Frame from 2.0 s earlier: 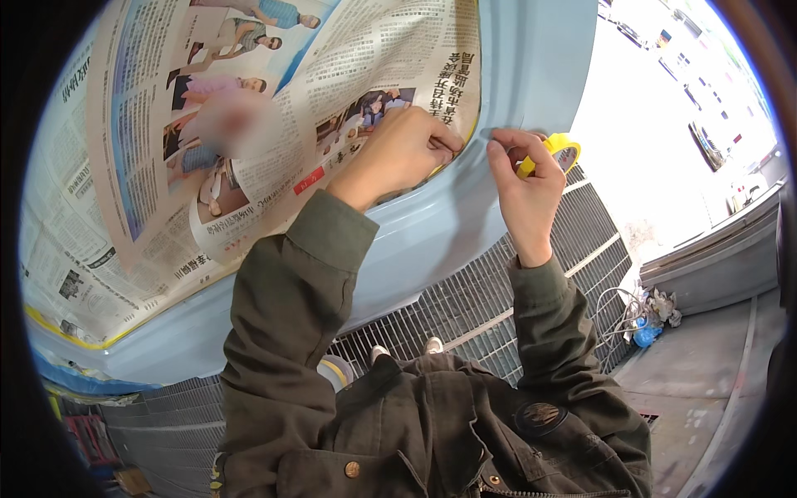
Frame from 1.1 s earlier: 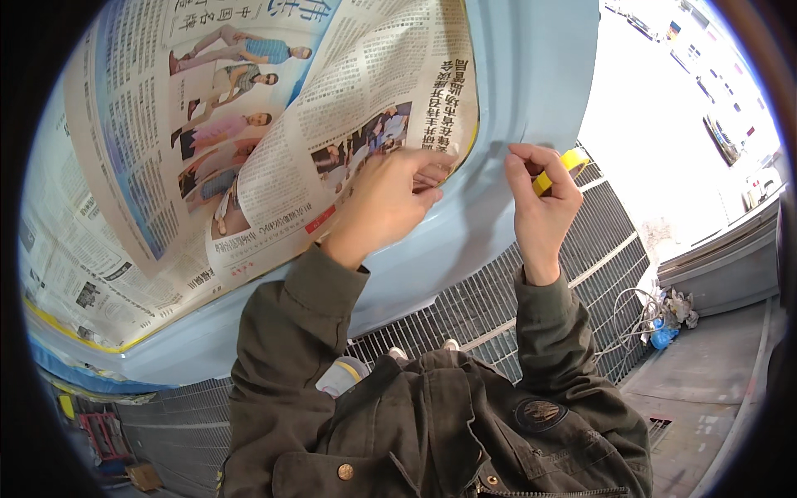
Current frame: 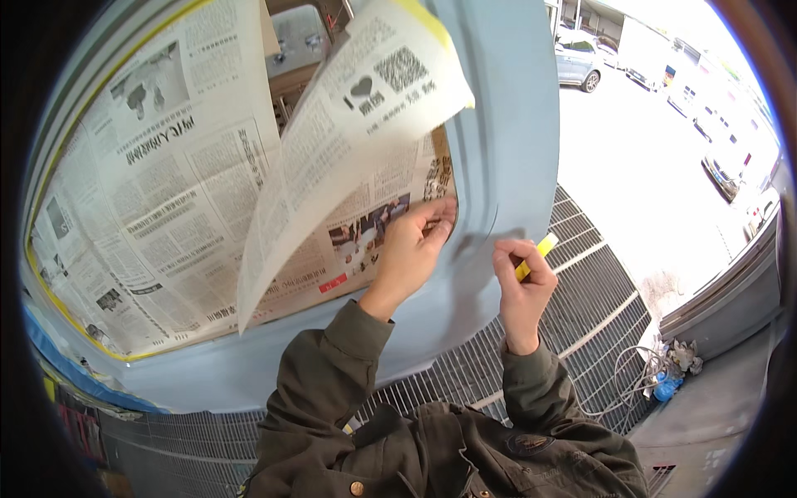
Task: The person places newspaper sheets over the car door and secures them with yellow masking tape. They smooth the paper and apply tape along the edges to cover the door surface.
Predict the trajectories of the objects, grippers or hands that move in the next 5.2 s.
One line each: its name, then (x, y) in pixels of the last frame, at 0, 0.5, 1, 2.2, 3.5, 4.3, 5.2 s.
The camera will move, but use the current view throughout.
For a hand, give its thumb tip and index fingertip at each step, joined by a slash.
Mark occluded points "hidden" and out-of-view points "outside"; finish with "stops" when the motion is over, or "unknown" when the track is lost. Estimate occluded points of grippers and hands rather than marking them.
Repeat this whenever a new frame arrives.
yellow masking tape roll: (538, 255) (554, 201) (565, 147) (569, 171) (542, 145) (559, 55) outside
newspaper sheet with colour photos: (355, 168) (347, 133) (330, 140) (339, 147) (303, 126) (321, 135) (325, 135)
left hand: (447, 225)/(452, 207) (414, 87)/(423, 56) (398, 5)/(401, 20) (402, 1)/(409, 13) (413, 54)/(427, 58) outside outside
right hand: (496, 253)/(497, 249) (492, 200)/(496, 193) (486, 141)/(489, 133) (502, 164)/(503, 155) (469, 141)/(473, 133) (467, 41)/(471, 34) outside

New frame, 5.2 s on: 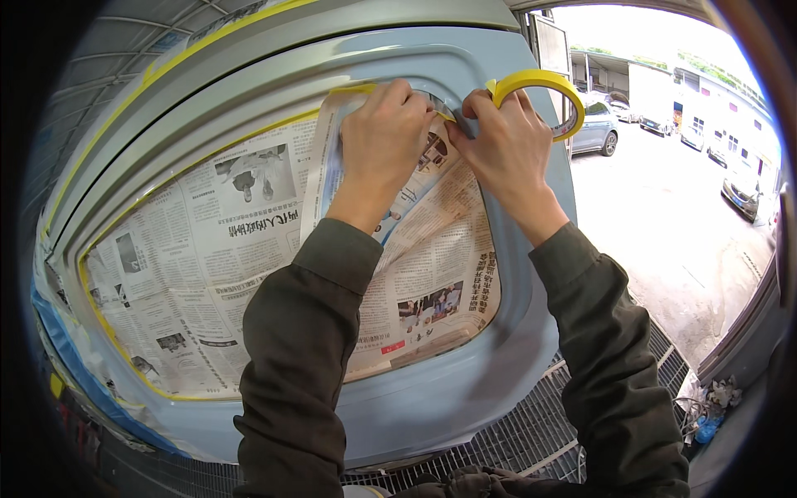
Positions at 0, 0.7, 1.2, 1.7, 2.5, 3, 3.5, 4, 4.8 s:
yellow masking tape roll: (538, 107) (538, 101) (540, 98) (541, 96) (532, 82) (528, 78) (518, 73) stops
left hand: (429, 114)/(423, 111) (409, 111)/(405, 108) (417, 110)/(403, 108) (409, 101)/(390, 101) (412, 100)/(393, 101) (388, 112)/(373, 108) (386, 113)/(372, 113) stops
right hand: (454, 124)/(473, 112) (453, 115)/(470, 105) (451, 111)/(471, 101) (452, 112)/(473, 100) (444, 104)/(464, 88) (435, 97)/(459, 85) (435, 102)/(449, 79) (425, 99)/(449, 84) (423, 95)/(451, 82)

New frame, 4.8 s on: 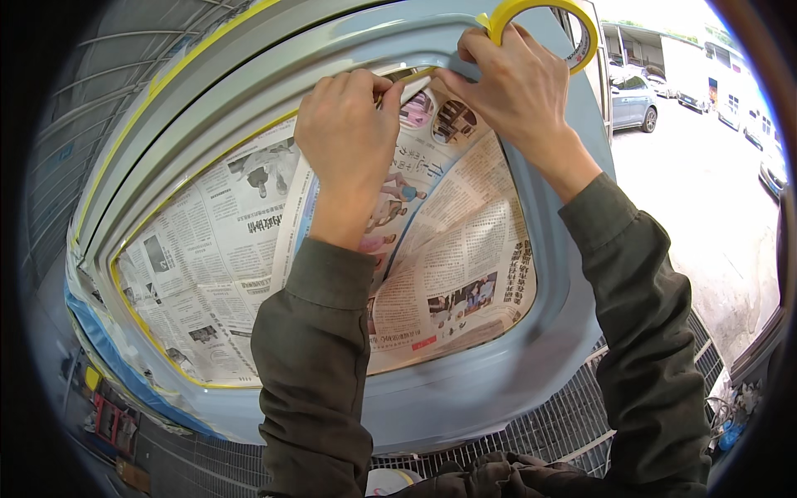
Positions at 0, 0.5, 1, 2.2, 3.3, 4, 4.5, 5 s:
yellow masking tape roll: (544, 34) (540, 29) (533, 25) (531, 24) (587, 25) (422, 19) (614, 4) (639, 65)
newspaper sheet with colour photos: (417, 222) (417, 220) (412, 222) (408, 231) (403, 230) (411, 243) (398, 234) (408, 227)
left hand: (399, 89)/(380, 95) (396, 90)/(379, 97) (377, 99)/(364, 99) (370, 86)/(332, 82) (322, 118)/(303, 106) (351, 169)/(342, 170) (327, 157)/(320, 159) (459, 107)/(446, 104)
right hand: (441, 71)/(469, 55) (440, 71)/(469, 53) (429, 71)/(463, 48) (440, 66)/(464, 49) (456, 53)/(480, 46) (359, 91)/(375, 72) (491, 24)/(502, 26) (568, 65)/(579, 69)

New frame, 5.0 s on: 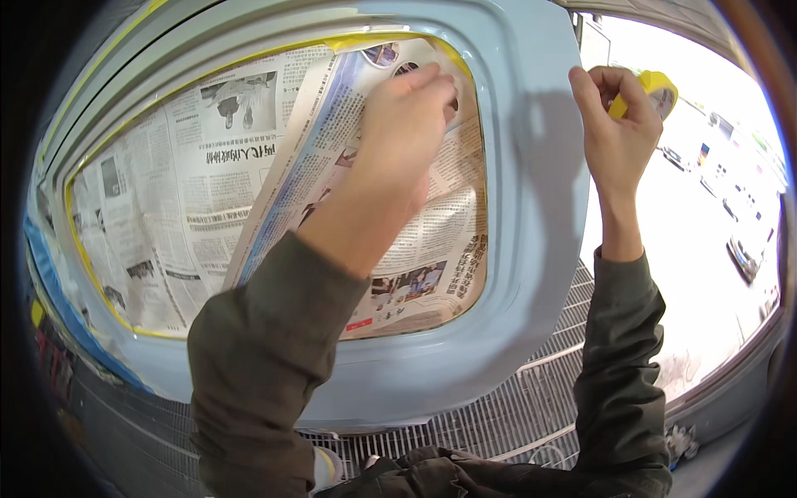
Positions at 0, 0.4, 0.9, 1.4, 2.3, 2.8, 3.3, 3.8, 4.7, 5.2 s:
yellow masking tape roll: (646, 96) (667, 128) (670, 133) (647, 121) (659, 231) (561, 256) (535, 282) (544, 287) (446, 320) (495, 295)
newspaper sheet with colour photos: (367, 193) (359, 187) (360, 193) (368, 202) (341, 246) (330, 206) (329, 220) (340, 225) stops
left hand: (452, 82)/(438, 80) (447, 56)/(444, 47) (465, 101)/(465, 74) (451, 58)/(438, 42) (245, 96)/(238, 83) (200, 190)/(201, 178) (146, 164)/(164, 151) (311, 352)/(300, 331) (262, 297)/(268, 295) (296, 307)/(293, 313)
right hand: (575, 75)/(584, 83) (615, 102)/(619, 107) (620, 109)/(623, 116) (592, 99)/(597, 109) (595, 214)/(602, 220) (474, 260)/(488, 263) (462, 286)/(468, 277) (473, 298)/(478, 292) (389, 322)/(381, 303) (450, 323)/(438, 304)

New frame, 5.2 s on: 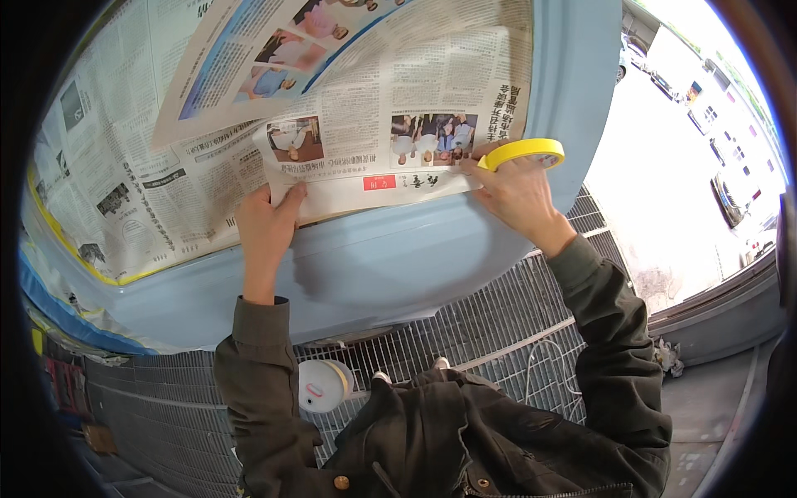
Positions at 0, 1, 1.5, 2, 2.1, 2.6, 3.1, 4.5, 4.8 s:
yellow masking tape roll: (523, 156) (516, 125) (502, 125) (581, 145) (580, 160) (525, 143) (517, 142) (502, 152) (479, 158)
newspaper sheet with colour photos: (355, 87) (352, 112) (353, 103) (347, 110) (350, 117) (338, 96) (345, 93) (344, 87) (353, 84)
left hand: (301, 188)/(296, 198) (301, 196)/(288, 199) (291, 190)/(281, 188) (269, 194)/(268, 180) (324, 211)/(311, 183) (301, 201)/(286, 197) (282, 174)/(279, 177) (295, 200)/(304, 184) (285, 186)/(294, 171)
right hand: (476, 187)/(463, 166) (489, 174)/(473, 159) (481, 171)/(464, 158) (531, 163)/(531, 152) (535, 172)/(535, 161) (474, 179)/(468, 165) (448, 184)/(447, 150) (443, 188)/(446, 171) (401, 191)/(416, 160)

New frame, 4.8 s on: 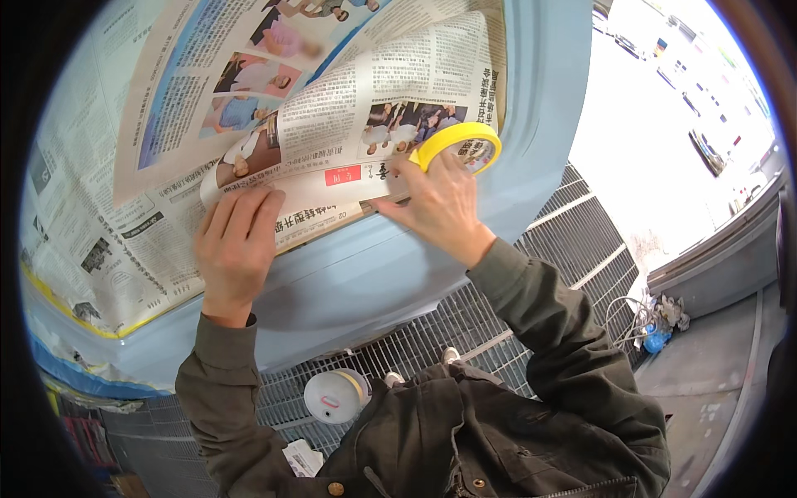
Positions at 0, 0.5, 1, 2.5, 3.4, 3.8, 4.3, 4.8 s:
yellow masking tape roll: (460, 149) (505, 139) (490, 127) (483, 125) (484, 129) (576, 190) (499, 244) (408, 308)
newspaper sheet with colour photos: (318, 93) (318, 96) (303, 125) (288, 127) (305, 121) (323, 124) (285, 148) (275, 151)
left hand: (264, 212)/(272, 195) (284, 231)/(292, 215) (292, 240)/(309, 233) (282, 245)/(295, 237) (290, 257)/(286, 251) (286, 265)/(283, 257) (285, 269)/(277, 256) (405, 325)/(387, 299)
right hand: (384, 195)/(395, 162) (463, 172)/(449, 164) (469, 166)/(453, 166) (473, 170)/(456, 168) (468, 176)/(460, 168) (519, 232)/(522, 223) (464, 299)/(461, 288) (428, 335)/(398, 270)

